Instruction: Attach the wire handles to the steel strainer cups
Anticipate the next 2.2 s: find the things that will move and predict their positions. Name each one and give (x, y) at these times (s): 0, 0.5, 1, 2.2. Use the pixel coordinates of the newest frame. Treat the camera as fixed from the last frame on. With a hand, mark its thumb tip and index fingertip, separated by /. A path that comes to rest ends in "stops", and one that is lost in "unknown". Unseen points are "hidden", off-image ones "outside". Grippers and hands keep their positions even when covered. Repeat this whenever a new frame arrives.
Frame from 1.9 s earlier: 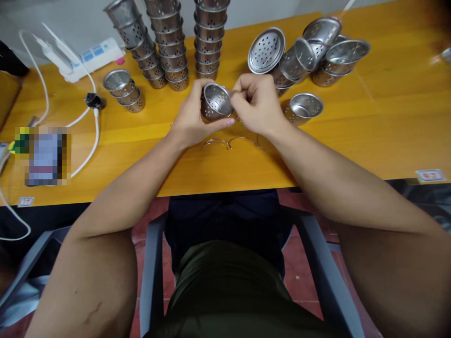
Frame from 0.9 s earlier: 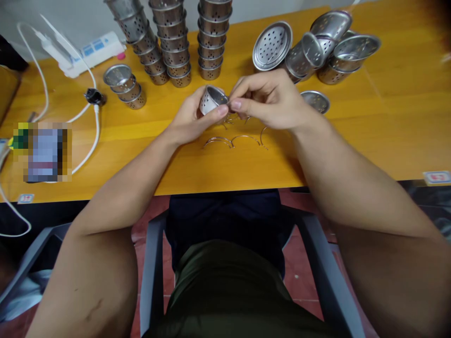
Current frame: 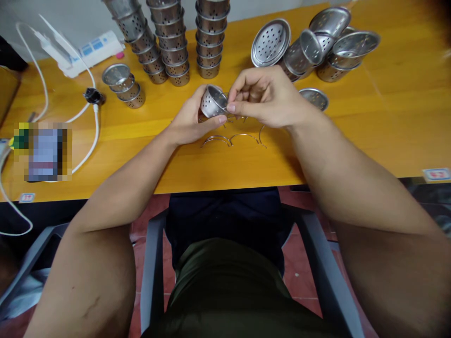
right hand: (225, 120)/(229, 107) (228, 124)/(226, 112) (227, 115)/(221, 112) (228, 124)/(221, 111)

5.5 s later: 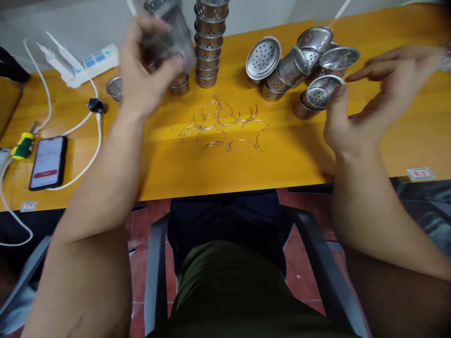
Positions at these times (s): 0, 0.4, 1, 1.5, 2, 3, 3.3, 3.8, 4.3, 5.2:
perforated steel strainer cup: (168, 33) (172, 89) (178, 88) (201, 93) (198, 101) (215, 106) (209, 106) (209, 107) (209, 106) (206, 104)
perforated steel strainer cup: (178, 58) (176, 103) (181, 106) hidden hidden (180, 102) stops
curved wire handle: hidden hidden (218, 107) (237, 77) (230, 79) (221, 91) (218, 104) (215, 114) stops
left hand: (181, 66)/(183, 32) (185, 98)/(173, 83) (192, 110)/(167, 69) (209, 114)/(195, 73) (212, 123)/(198, 83) (229, 129)/(215, 88) (224, 120)/(214, 97) (220, 130)/(212, 94) (221, 129)/(213, 95) (226, 116)/(208, 89)
right hand: (336, 94)/(341, 83) (227, 128)/(233, 115) (221, 124)/(225, 121) (223, 88)/(238, 79) (214, 85)/(231, 83) (213, 102)/(217, 99) (208, 104)/(219, 105) (207, 121)/(220, 110) (209, 120)/(222, 113) (215, 124)/(211, 116)

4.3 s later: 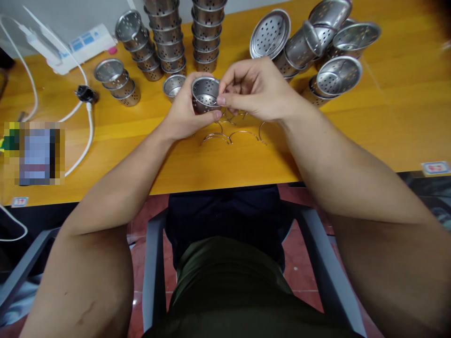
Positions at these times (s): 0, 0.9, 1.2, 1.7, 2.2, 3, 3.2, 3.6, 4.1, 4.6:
perforated steel strainer cup: (206, 94) (203, 90) (202, 90) (234, 69) (264, 46) (254, 65) (252, 63) (257, 58) stops
perforated steel strainer cup: (173, 86) (173, 86) (173, 86) (173, 86) (173, 86) (173, 86) (175, 89) (190, 77) (196, 81) (198, 84)
curved wire handle: (214, 101) (213, 101) (215, 101) (237, 82) hidden hidden hidden hidden hidden hidden
curved wire handle: hidden hidden hidden hidden hidden hidden hidden (230, 113) (234, 99) (234, 62)
left hand: (220, 120)/(211, 82) (225, 105)/(206, 74) (220, 106)/(208, 74) (208, 102)/(192, 62) (210, 106)/(201, 66) (187, 103)/(178, 59) (184, 107)/(177, 73) (201, 104)/(196, 47) (204, 107)/(197, 64) (206, 112)/(200, 72)
right hand: (206, 109)/(220, 100) (213, 114)/(209, 104) (209, 109)/(215, 97) (237, 86)/(234, 85) (251, 88)/(246, 81) (243, 79)/(244, 68) (239, 77)/(242, 74) (235, 114)/(233, 113) (237, 106)/(232, 100) (224, 65)/(234, 66)

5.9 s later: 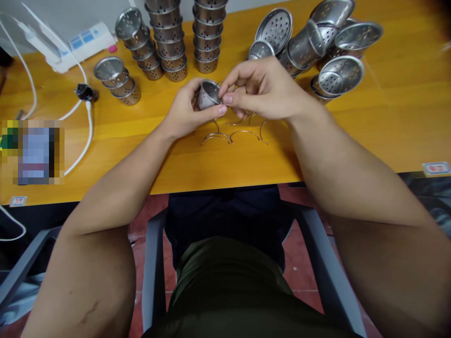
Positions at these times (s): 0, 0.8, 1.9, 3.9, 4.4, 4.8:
perforated steel strainer cup: (209, 96) (209, 95) (273, 17) (258, 45) stops
perforated steel strainer cup: (110, 70) (110, 70) (110, 70) (119, 63) (117, 65) (107, 60)
perforated steel strainer cup: (121, 85) (121, 85) (121, 85) (130, 78) (128, 78) (118, 75)
perforated steel strainer cup: (130, 96) (130, 96) (130, 96) (139, 88) (139, 91) (141, 86)
curved wire handle: (218, 99) (217, 101) (274, 36) hidden hidden hidden
left hand: (224, 118)/(212, 95) (222, 119)/(215, 88) (208, 107)/(199, 67) (126, 98)/(104, 54) (153, 65)/(117, 50) (145, 51)/(116, 52)
right hand: (208, 108)/(219, 99) (212, 106)/(221, 97) (268, 54)/(262, 45) (238, 62)/(250, 68) (235, 65)/(251, 71) (236, 65)/(252, 72)

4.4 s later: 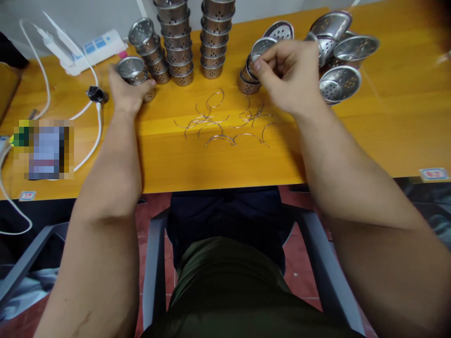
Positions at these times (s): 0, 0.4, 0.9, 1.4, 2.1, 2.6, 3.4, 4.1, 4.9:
perforated steel strainer cup: (131, 69) (125, 65) (115, 52) (191, 80) (193, 80) (203, 78) (209, 91) (214, 96) (219, 98)
perforated steel strainer cup: (140, 82) (134, 79) (124, 68) (187, 94) (186, 95) (191, 96) (200, 106) (205, 112) (210, 111)
curved wire handle: hidden hidden hidden hidden (218, 124) (236, 77) (226, 84) (229, 79) (226, 88)
left hand: (162, 69)/(129, 55) (156, 57)/(128, 57) (141, 53)/(107, 39) (208, 100)/(190, 66) (204, 99)/(186, 67) (208, 102)/(202, 63) (223, 116)/(212, 76) (226, 120)/(214, 82) (234, 121)/(221, 91)
right hand: (241, 71)/(256, 77) (242, 71)/(257, 78) (242, 72)/(257, 78) (229, 93)/(240, 95) (224, 134)/(223, 132) (225, 87)/(236, 85) (215, 92)/(229, 90) (216, 87)/(229, 86) (214, 93)/(224, 94)

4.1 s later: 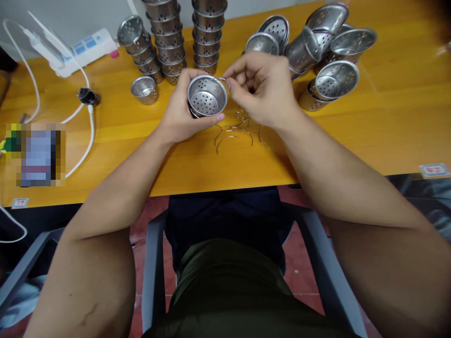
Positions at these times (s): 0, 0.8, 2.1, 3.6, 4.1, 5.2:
perforated steel strainer cup: (207, 97) (212, 98) (205, 95) (263, 33) stops
perforated steel strainer cup: (199, 113) (203, 112) (200, 109) (195, 86) (196, 87) (207, 88)
curved wire handle: (222, 79) (218, 88) (211, 99) hidden hidden hidden
curved wire handle: hidden hidden hidden hidden (222, 134) (239, 71)
left hand: (221, 120)/(208, 82) (229, 121)/(215, 91) (222, 118)/(209, 87) (204, 108)/(186, 61) (206, 108)/(192, 65) (212, 112)/(205, 71)
right hand: (208, 87)/(223, 85) (206, 94)/(217, 94) (214, 102)/(216, 90) (235, 69)/(231, 64) (224, 140)/(232, 131) (225, 74)/(244, 75)

